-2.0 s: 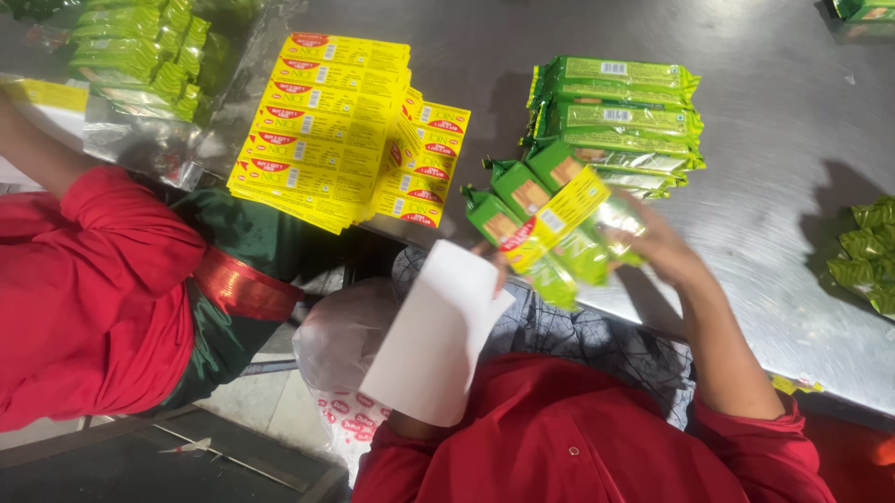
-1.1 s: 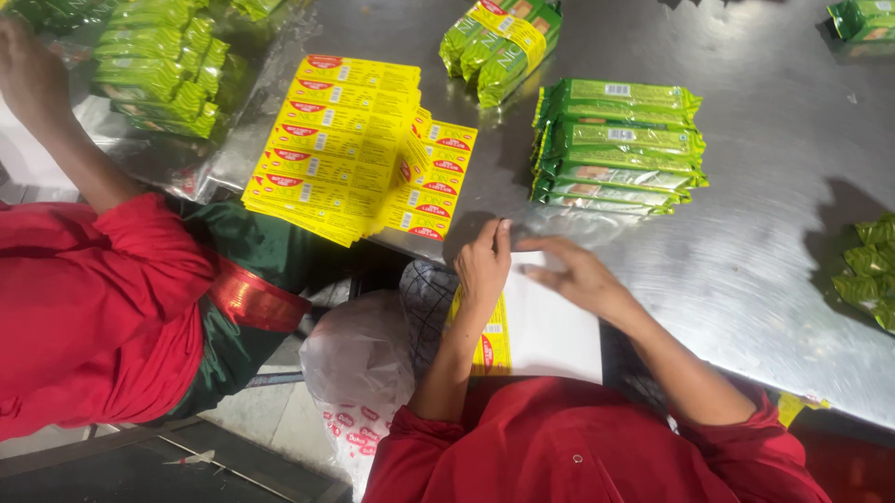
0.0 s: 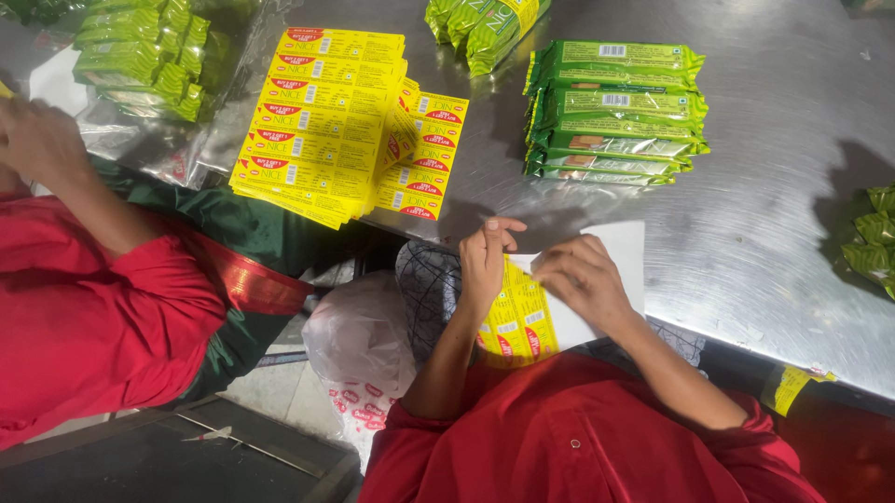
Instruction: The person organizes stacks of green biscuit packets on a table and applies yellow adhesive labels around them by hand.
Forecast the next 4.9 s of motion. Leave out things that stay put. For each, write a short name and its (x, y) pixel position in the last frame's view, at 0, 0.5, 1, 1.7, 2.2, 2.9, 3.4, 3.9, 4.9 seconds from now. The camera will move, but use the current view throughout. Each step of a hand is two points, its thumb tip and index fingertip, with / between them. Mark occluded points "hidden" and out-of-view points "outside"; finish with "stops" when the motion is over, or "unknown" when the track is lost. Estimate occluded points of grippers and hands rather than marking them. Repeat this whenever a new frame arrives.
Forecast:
bundle of green biscuit packets: (615, 136) (615, 136) (615, 136) (615, 136) (615, 136) (616, 208) (612, 191) (498, 133) outside
bundle of green biscuit packets: (615, 64) (615, 64) (615, 64) (615, 64) (615, 64) (615, 64) (615, 64) (615, 64) (576, 147)
white label backing sheet: (566, 293) (490, 236) (544, 347) (572, 353) (565, 352) (554, 337) (536, 340) (502, 282) (573, 300)
yellow adhesive label strip: (531, 314) (609, 318) (607, 230) (608, 189) (598, 200) (605, 204) (610, 182) (504, 111) hidden
left hand: (495, 218)/(521, 227) (432, 205)/(444, 198) (590, 274)/(585, 281) (611, 253)/(628, 263) (577, 251)/(603, 276) (565, 247)/(577, 271) (547, 244)/(553, 256) (478, 200)/(490, 197) (533, 215)/(531, 223)
right hand: (541, 276)/(540, 270) (688, 318)/(696, 310) (656, 208)/(683, 181) (617, 114)/(628, 108) (612, 162)/(612, 124) (653, 215)/(673, 169) (675, 193)/(675, 156) (563, 134)/(546, 137) (566, 105)/(590, 115)

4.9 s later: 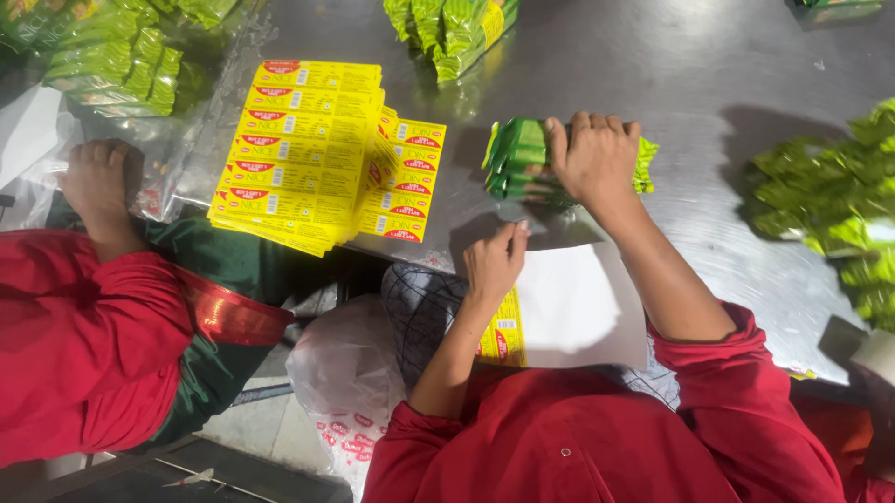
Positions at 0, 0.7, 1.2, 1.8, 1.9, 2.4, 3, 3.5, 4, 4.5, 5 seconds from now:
bundle of green biscuit packets: (562, 158) (586, 161) (586, 161) (586, 161) (586, 161) (586, 161) (586, 161) (586, 161) (586, 161) (574, 193) (587, 183)
white label backing sheet: (566, 307) (587, 282) (627, 260) (594, 260) (577, 258) (530, 360) (586, 349) (606, 369) (610, 368) (586, 346) (575, 334)
yellow adhesive label strip: (509, 327) (549, 293) (559, 303) (582, 318) (629, 319) (602, 242) (598, 231) (573, 203) (566, 213) (567, 197) (581, 186)
yellow adhesive label strip: (488, 335) (520, 308) (535, 318) (541, 330) (535, 321) (477, 373) (531, 366) (548, 384) (547, 387) (529, 366) (514, 355)
left hand: (522, 226)/(521, 234) (531, 255)/(527, 251) (528, 254)/(533, 253) (502, 242)/(507, 243) (484, 235)/(493, 236) (534, 285)/(531, 275) (562, 259)/(542, 275) (574, 278)/(571, 281) (568, 273)/(557, 293) (538, 244)/(530, 277) (527, 247)/(534, 235)
right hand: (549, 121)/(571, 130) (616, 245)/(614, 223) (542, 261)/(549, 253) (599, 328)/(596, 325) (687, 329)/(697, 334) (644, 223)/(656, 221) (633, 216)/(667, 180) (588, 136)/(596, 132) (582, 162)/(580, 138) (601, 214)/(620, 159) (632, 196)/(639, 151)

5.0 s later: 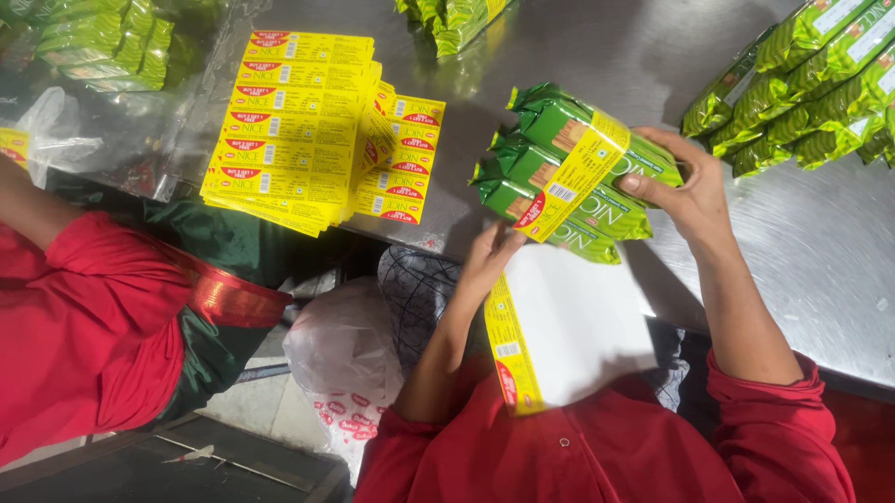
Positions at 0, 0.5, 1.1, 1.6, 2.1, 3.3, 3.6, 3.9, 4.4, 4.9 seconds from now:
bundle of green biscuit packets: (576, 172) (537, 150) outside stops
white label backing sheet: (571, 326) (559, 314) (564, 278) (563, 276) (610, 314) (590, 300) (539, 305) (553, 296) (602, 320) (605, 310)
yellow adhesive label strip: (573, 176) (545, 144) (512, 6) outside outside hidden hidden hidden hidden hidden
yellow adhesive label strip: (509, 347) (485, 341) (493, 318) (492, 318) (530, 306) (513, 289) (490, 296) (462, 305) (512, 296) (511, 303)
large stack of green biscuit packets: (800, 89) (800, 89) (800, 89) (800, 89) (785, 106) (662, 147) (606, 168) (582, 160) (594, 151) (574, 144)
left hand: (522, 238)/(529, 226) (516, 247)/(514, 230) (497, 232)/(496, 232) (495, 232)/(483, 243) (599, 220)/(580, 219) (554, 204)/(543, 213) (551, 244)/(547, 247) (519, 242)/(513, 240) (600, 237)/(591, 229) (573, 237)/(566, 227)
right hand: (627, 186)/(635, 140) (600, 155)/(591, 143) (532, 84)/(524, 73) (873, 34)/outside (775, 101)/(811, 61) (701, 159)/(716, 118) (660, 208)/(649, 189) (674, 148)/(651, 140) (625, 89)/(598, 57) (587, 196)/(572, 168)

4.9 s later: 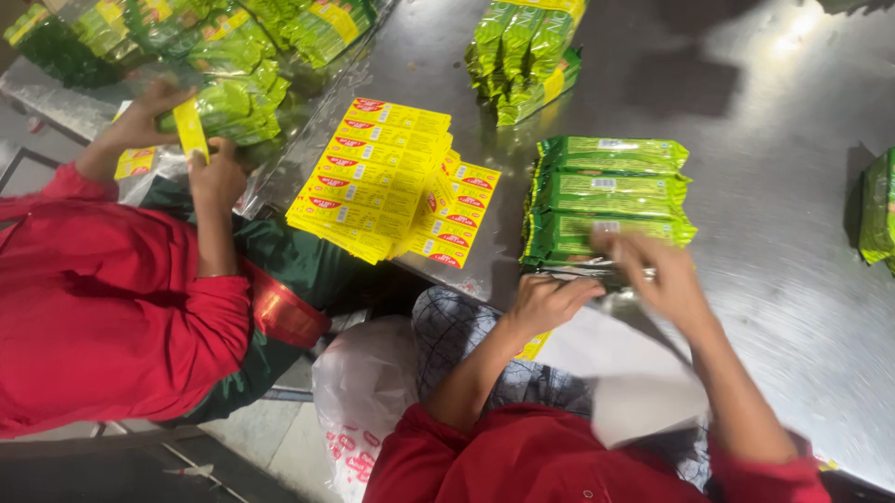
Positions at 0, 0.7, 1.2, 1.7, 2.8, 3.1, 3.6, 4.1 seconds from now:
white label backing sheet: (622, 366) (621, 340) (665, 333) (654, 349) (512, 427) (539, 433) (529, 428) (523, 423)
yellow adhesive label strip: (533, 344) (556, 351) (581, 365) (578, 381) (625, 313) (610, 292) (597, 293) (587, 296)
left hand: (600, 292)/(594, 282) (569, 299)/(565, 299) (569, 290)/(570, 313) (584, 337)/(601, 320) (587, 356)/(589, 338) (616, 359)/(625, 367) (604, 352)/(617, 364) (580, 345)/(599, 375)
right hand: (617, 257)/(606, 230) (688, 292)/(680, 284) (575, 314)/(587, 302) (593, 342)/(594, 339) (684, 283)/(687, 276) (629, 227)/(636, 223) (619, 217)/(631, 202) (598, 276)/(599, 235)

